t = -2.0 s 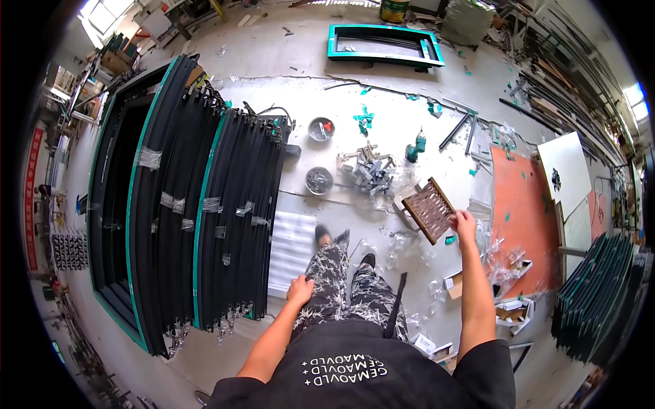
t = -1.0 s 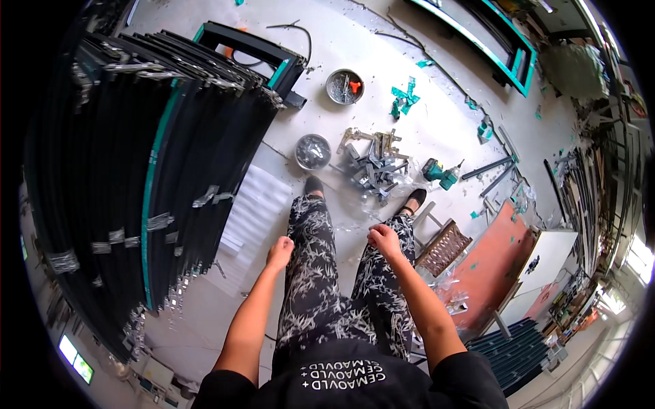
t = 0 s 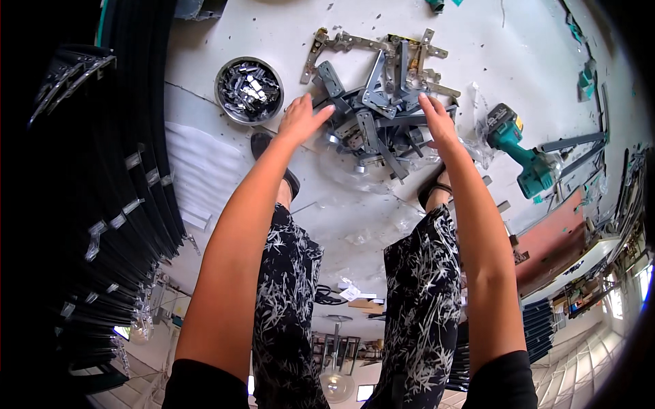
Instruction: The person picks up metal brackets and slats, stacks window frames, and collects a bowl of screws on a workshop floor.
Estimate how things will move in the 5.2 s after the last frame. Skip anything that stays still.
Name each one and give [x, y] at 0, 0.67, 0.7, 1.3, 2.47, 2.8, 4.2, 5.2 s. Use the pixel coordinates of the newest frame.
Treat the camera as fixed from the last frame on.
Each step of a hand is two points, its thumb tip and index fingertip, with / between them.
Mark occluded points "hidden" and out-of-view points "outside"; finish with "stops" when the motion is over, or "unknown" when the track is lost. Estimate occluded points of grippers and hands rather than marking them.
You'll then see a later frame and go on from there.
bunch of gray metal handle brackets: [375, 121] [373, 123] [373, 123] [371, 127] [374, 130] [374, 134] [364, 180] hidden
left hand: [333, 111]/[306, 94] [351, 121]/[328, 113] [350, 120]/[328, 113] [336, 101]/[330, 111] [371, 111]/[358, 110] [371, 121]/[354, 113] [373, 180]/[355, 141] unknown
right hand: [424, 97]/[431, 102] [430, 102]/[442, 104] [430, 105]/[438, 109] [417, 106]/[410, 119] [400, 127]/[396, 132] [400, 133]/[397, 137] [392, 193]/[386, 187] unknown

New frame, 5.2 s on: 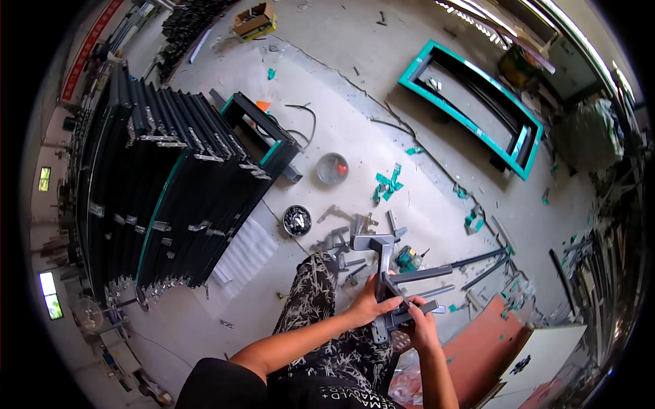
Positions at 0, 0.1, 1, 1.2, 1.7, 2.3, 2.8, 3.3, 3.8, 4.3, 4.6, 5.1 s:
bunch of gray metal handle brackets: [392, 290] [397, 287] [292, 11] [253, 3] [186, 28] [163, 71] [189, 98] [211, 116] [205, 117] stops
left hand: [396, 302]/[389, 278] [404, 297]/[396, 273] [313, 14]/[312, 27] [265, 1]/[267, 13] [190, 29]/[192, 37] [170, 77]/[175, 86] [196, 98]/[202, 102] [217, 116]/[224, 117] [245, 78]/[253, 79] [287, 27]/[296, 26] [284, 20]/[292, 20] [354, 10]/[355, 12]
right hand: [410, 308]/[408, 301] [418, 305]/[415, 297] [333, 15]/[334, 20] outside/[290, 3] [199, 20]/[203, 23] [165, 70]/[171, 72] [193, 94]/[198, 94] [210, 113]/[213, 116] [204, 92]/[207, 91] [223, 54]/[226, 55] [221, 44]/[223, 45] [246, 56]/[248, 58]

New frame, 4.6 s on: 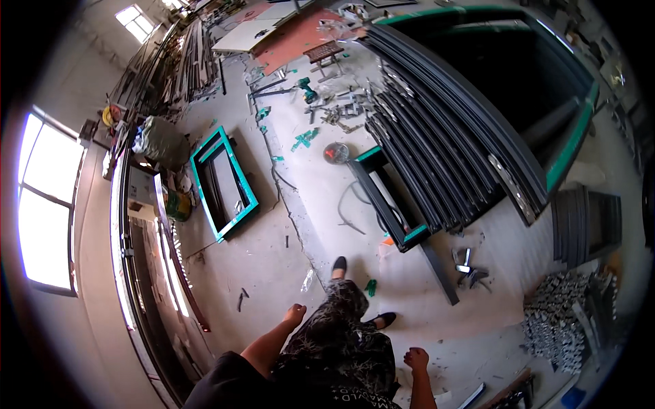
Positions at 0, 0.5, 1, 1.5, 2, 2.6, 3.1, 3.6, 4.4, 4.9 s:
bunch of gray metal handle brackets: hidden hidden hidden hidden hidden [310, 118] [306, 121] [317, 109] [331, 113] [336, 119]
small handful of gray metal handle brackets: hidden hidden hidden hidden [352, 106] [352, 106] [360, 110] [364, 113] [366, 114] [356, 107]
left hand: [304, 307]/[300, 309] [240, 274]/[241, 278] [234, 193]/[236, 197] [250, 114]/[250, 118] [274, 93]/[275, 97] [293, 119]/[293, 124] [312, 132]/[307, 135] [313, 119]/[313, 119] [329, 125]/[327, 125] [339, 132]/[333, 131]
right hand: [410, 349]/[409, 348] [362, 271]/[363, 272] [346, 231]/[346, 231] [315, 105]/[315, 108] [313, 98]/[313, 101] [334, 120]/[335, 122] [353, 119]/[353, 116] [355, 123]/[356, 121] [356, 122]/[357, 123] [352, 115]/[354, 112]

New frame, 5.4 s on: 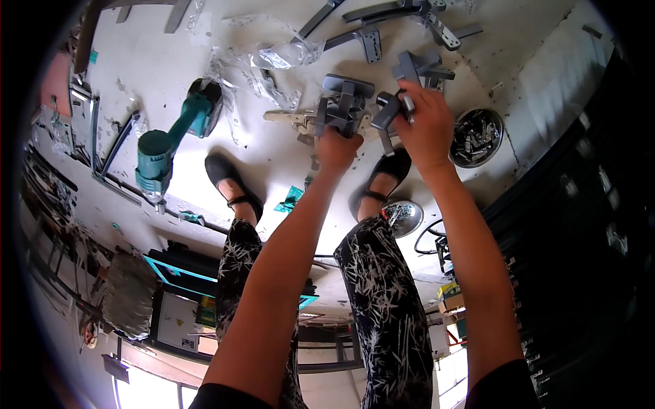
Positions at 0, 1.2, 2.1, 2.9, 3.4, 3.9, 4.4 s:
bunch of gray metal handle brackets: [343, 103] outside outside [421, 341] [249, 229] [250, 199] [277, 205]
bunch of gray metal brackets with plastic wrap: [387, 25] [387, 25] [387, 25] [387, 25] [360, 45] [352, 19] [390, 11]
left hand: [351, 134]/[340, 131] outside/[365, 379] outside/[376, 385] [421, 326]/[412, 312] [337, 265]/[331, 261] [349, 258]/[346, 243] [358, 259]/[347, 242]
right hand: [400, 109]/[405, 100] [403, 396]/[388, 380] outside/[382, 405] [451, 144]/[456, 136] [340, 45]/[341, 58] [321, 27]/[338, 36] [374, 33]/[388, 37]

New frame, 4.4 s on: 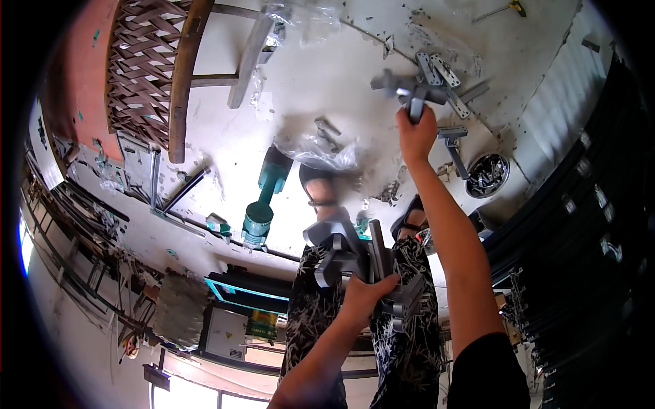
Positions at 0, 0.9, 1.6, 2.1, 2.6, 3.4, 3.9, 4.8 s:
bunch of gray metal handle brackets: [360, 259] [363, 256] [358, 256] [371, 254] [376, 254] [365, 255] [363, 257] [300, 338]
bunch of gray metal brackets with plastic wrap: [411, 90] [418, 88] [438, 90] [443, 100] [460, 120] [444, 137] [455, 146] [504, 328]
left hand: [399, 280]/[392, 269] [404, 276]/[397, 268] [394, 276]/[386, 266] [408, 273]/[400, 263] [407, 271]/[400, 263] [401, 273]/[393, 266] [397, 271]/[390, 264] [317, 335]/[318, 327]
right hand: [401, 111]/[412, 111] [408, 90]/[409, 91] [426, 94]/[422, 95] [444, 122]/[449, 109] [456, 143]/[461, 138] [428, 155]/[439, 146] [440, 159]/[440, 155] [475, 319]/[477, 312]

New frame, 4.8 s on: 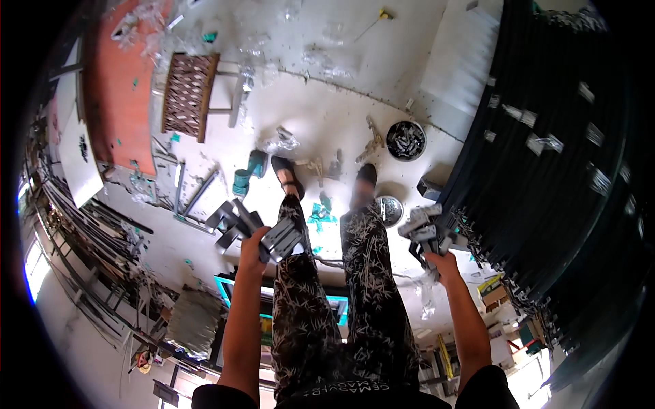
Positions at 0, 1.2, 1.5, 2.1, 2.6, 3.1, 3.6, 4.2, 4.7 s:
bunch of gray metal handle brackets: [256, 233] [388, 337] [452, 348] [525, 318] [540, 295] [537, 273] [522, 229] [522, 210] hidden
bunch of gray metal brackets with plastic wrap: [428, 231] [427, 370] [438, 376] [499, 355] [553, 309] [562, 251] [531, 211] [536, 216] hidden
left hand: [266, 230]/[269, 229] [395, 343]/[395, 336] [453, 353]/[449, 350] [523, 325]/[521, 321] [544, 294]/[541, 293] [537, 272]/[537, 272] [524, 228]/[523, 228] [523, 220]/[516, 221] [567, 232]/[565, 227]
right hand: [426, 255]/[428, 250] [414, 376]/[413, 373] [427, 381]/[427, 378] [490, 360]/[488, 358] [546, 315]/[546, 313] [556, 260]/[555, 258] [529, 221]/[528, 220] [542, 226]/[539, 220] [577, 245]/[574, 240]

